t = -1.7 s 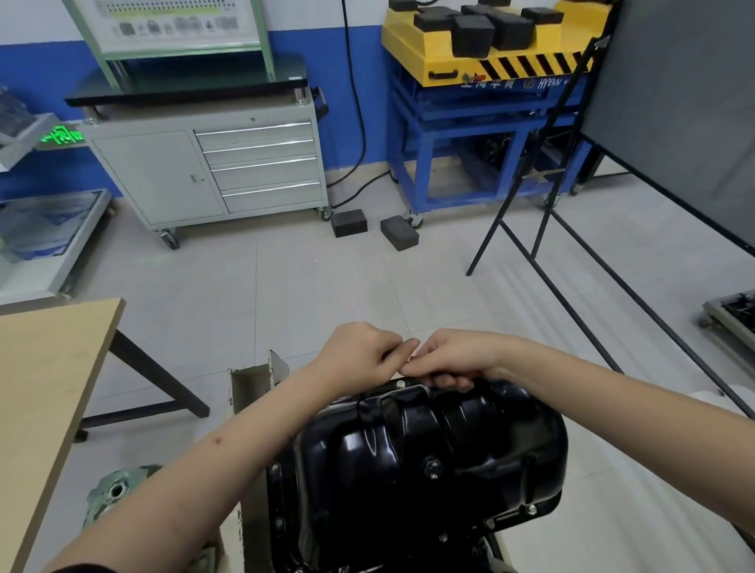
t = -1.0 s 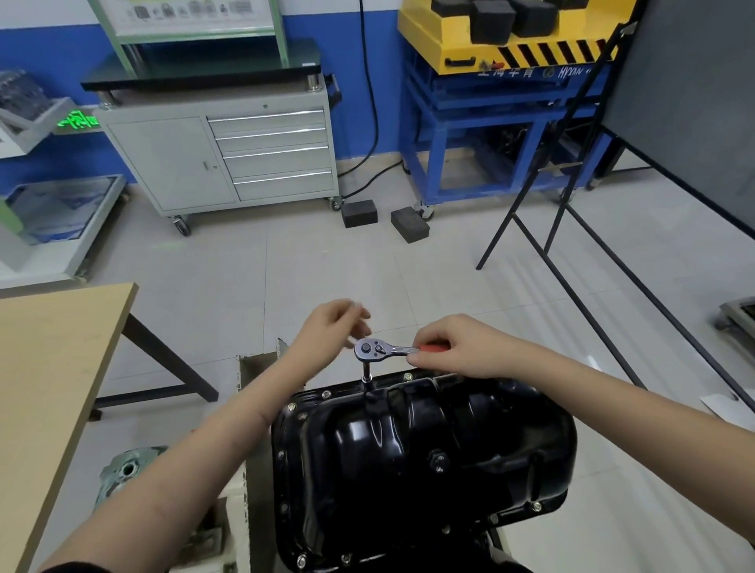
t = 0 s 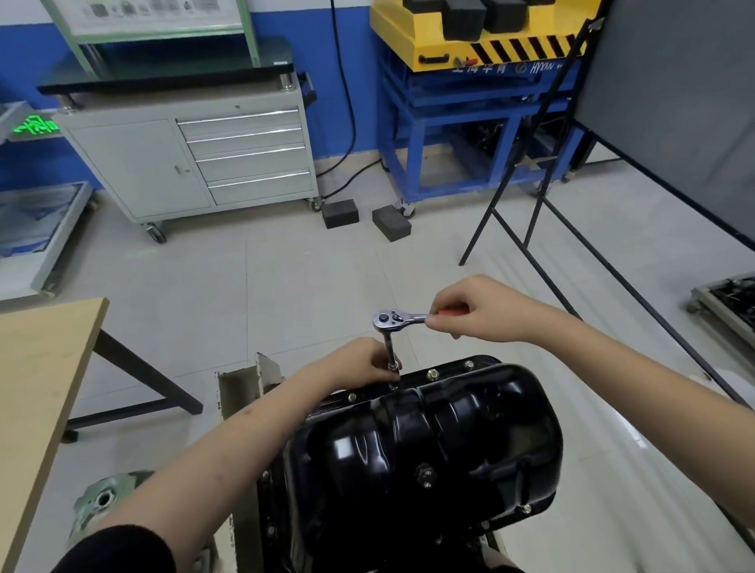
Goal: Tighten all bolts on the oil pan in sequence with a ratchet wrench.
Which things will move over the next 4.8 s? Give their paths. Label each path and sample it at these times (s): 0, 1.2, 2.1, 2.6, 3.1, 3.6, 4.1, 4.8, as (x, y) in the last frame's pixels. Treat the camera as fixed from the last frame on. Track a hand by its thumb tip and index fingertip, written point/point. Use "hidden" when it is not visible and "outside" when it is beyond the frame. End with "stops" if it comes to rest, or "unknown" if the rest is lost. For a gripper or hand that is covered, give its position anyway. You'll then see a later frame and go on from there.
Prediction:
ratchet wrench with red handle: (415, 319) (424, 331) (417, 338) (436, 353) (413, 340) (418, 331) (419, 320) (427, 349)
left hand: (397, 376)/(396, 370) (409, 368)/(388, 375) (412, 356)/(389, 367) (407, 350)/(389, 365) (403, 353)/(384, 367) (408, 352)/(390, 368) (409, 356)/(392, 369) (405, 359)/(390, 368)
right hand: (423, 318)/(436, 332) (402, 341)/(420, 323) (397, 346)/(408, 324) (392, 350)/(415, 326) (395, 351)/(410, 330) (397, 345)/(400, 329) (402, 342)/(396, 336) (391, 357)/(410, 329)

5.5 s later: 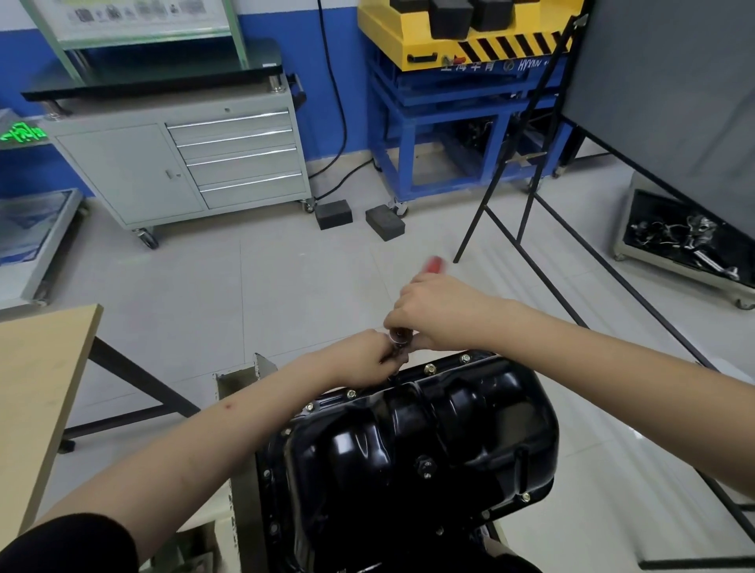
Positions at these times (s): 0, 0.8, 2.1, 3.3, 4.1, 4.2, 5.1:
ratchet wrench with red handle: (414, 307) (411, 303) (420, 303) (407, 301) (410, 302) (412, 328) (414, 325)
right hand: (392, 336)/(389, 325) (401, 333)/(391, 325) (402, 333)/(395, 321) (395, 331)/(386, 326) (402, 328)/(392, 327) (398, 338)/(400, 321) (394, 342)/(405, 319)

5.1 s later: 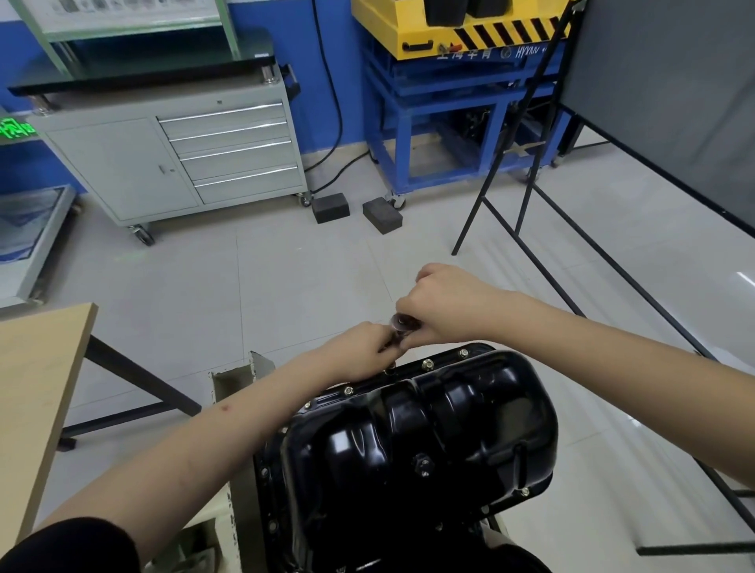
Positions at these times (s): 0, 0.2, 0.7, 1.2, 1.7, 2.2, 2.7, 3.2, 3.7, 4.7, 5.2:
ratchet wrench with red handle: (410, 321) (412, 320) (404, 298) (400, 297) (412, 311) (403, 329) (414, 326) (411, 328) (425, 333) (470, 300) (473, 308)
left hand: (407, 340)/(388, 364) (400, 343)/(383, 362) (403, 344)/(390, 360) (403, 344)/(389, 357) (403, 344)/(385, 362) (399, 348)/(384, 360) (403, 352)/(383, 362) (396, 351)/(392, 353) (407, 349)/(390, 357) (443, 324)/(434, 337) (446, 331)/(434, 347)
right hand: (390, 339)/(401, 315) (393, 331)/(391, 319) (395, 327)/(383, 325) (393, 328)/(382, 326) (388, 333)/(386, 319) (383, 348)/(390, 321) (386, 349)/(398, 318) (384, 354)/(390, 335) (415, 333)/(463, 341) (469, 297)/(501, 325) (473, 306)/(508, 332)

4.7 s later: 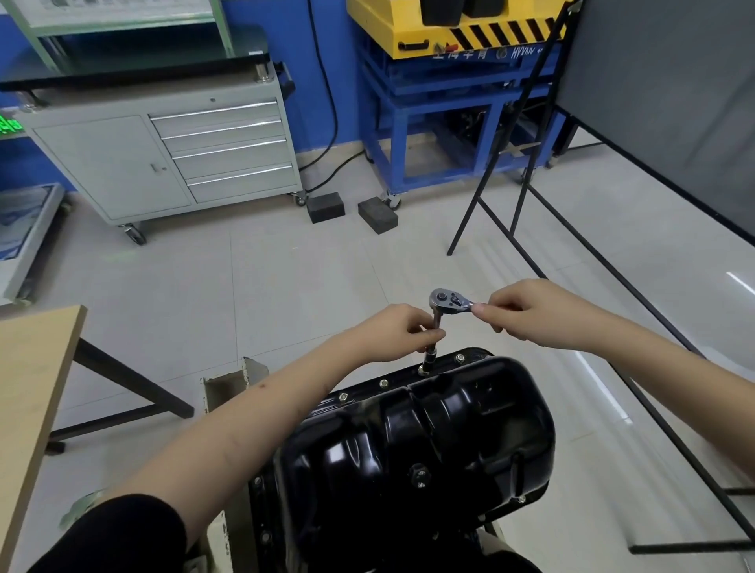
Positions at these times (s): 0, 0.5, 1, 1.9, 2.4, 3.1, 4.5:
ratchet wrench with red handle: (467, 306) (471, 315) (470, 316) (466, 323) (494, 336) (476, 323) (479, 343)
left hand: (440, 330)/(431, 343) (443, 337)/(431, 353) (444, 339)/(429, 354) (436, 349)/(427, 349) (406, 356)/(414, 346) (425, 371)/(425, 365) (445, 348)/(424, 353)
right hand: (467, 304)/(499, 333) (471, 313)/(506, 339) (470, 314)/(505, 337) (440, 334)/(430, 306) (491, 356)/(473, 338) (460, 328)/(475, 314) (437, 340)/(450, 314)

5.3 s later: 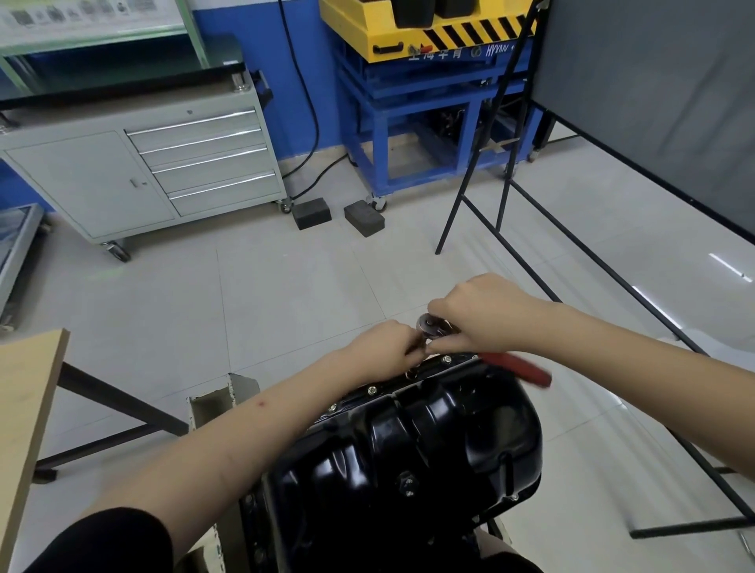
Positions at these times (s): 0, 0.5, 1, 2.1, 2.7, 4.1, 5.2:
ratchet wrench with red handle: (462, 340) (442, 324) (441, 300) (451, 329) (455, 326) (460, 324) (464, 321)
left hand: (428, 345)/(407, 354) (432, 344)/(414, 355) (433, 346)/(414, 357) (438, 355)/(414, 359) (431, 348)/(417, 355) (432, 360)/(414, 366) (436, 357)/(416, 362)
right hand: (417, 339)/(431, 317) (423, 331)/(423, 316) (425, 329)/(412, 322) (423, 346)/(426, 319) (437, 341)/(449, 329) (447, 334)/(481, 308) (452, 331)/(466, 317)

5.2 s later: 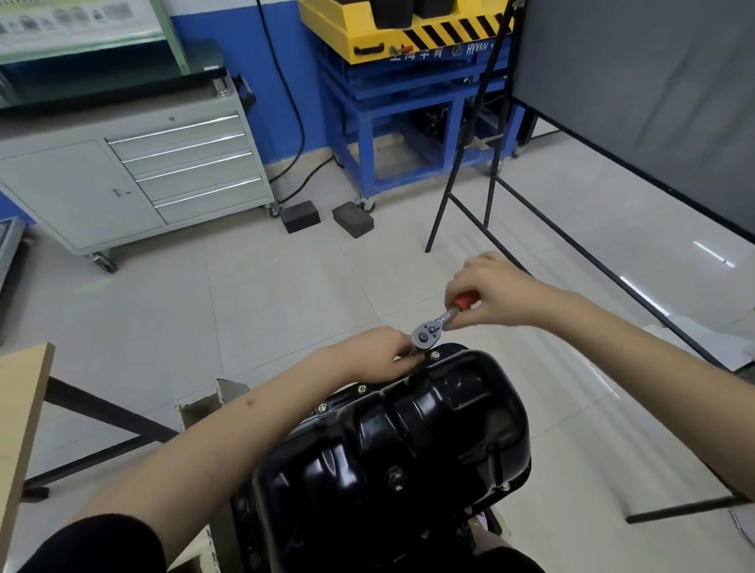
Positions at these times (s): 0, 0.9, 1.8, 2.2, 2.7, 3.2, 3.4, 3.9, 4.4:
ratchet wrench with red handle: (448, 315) (452, 323) (480, 289) (470, 289) (467, 289) (457, 298) (454, 296) (463, 302) (467, 307)
left hand: (423, 352)/(403, 359) (420, 352)/(404, 361) (457, 322)/(450, 335) (451, 322)/(445, 334) (453, 321)/(444, 334) (450, 323)/(443, 334) (453, 316)/(439, 334) (460, 316)/(442, 335) (455, 318)/(450, 330)
right hand: (437, 325)/(450, 311) (438, 330)/(489, 319) (475, 293)/(516, 282) (470, 293)/(512, 280) (465, 289)/(508, 270) (462, 300)/(438, 291) (452, 304)/(444, 285) (459, 314)/(453, 293) (451, 316)/(452, 294)

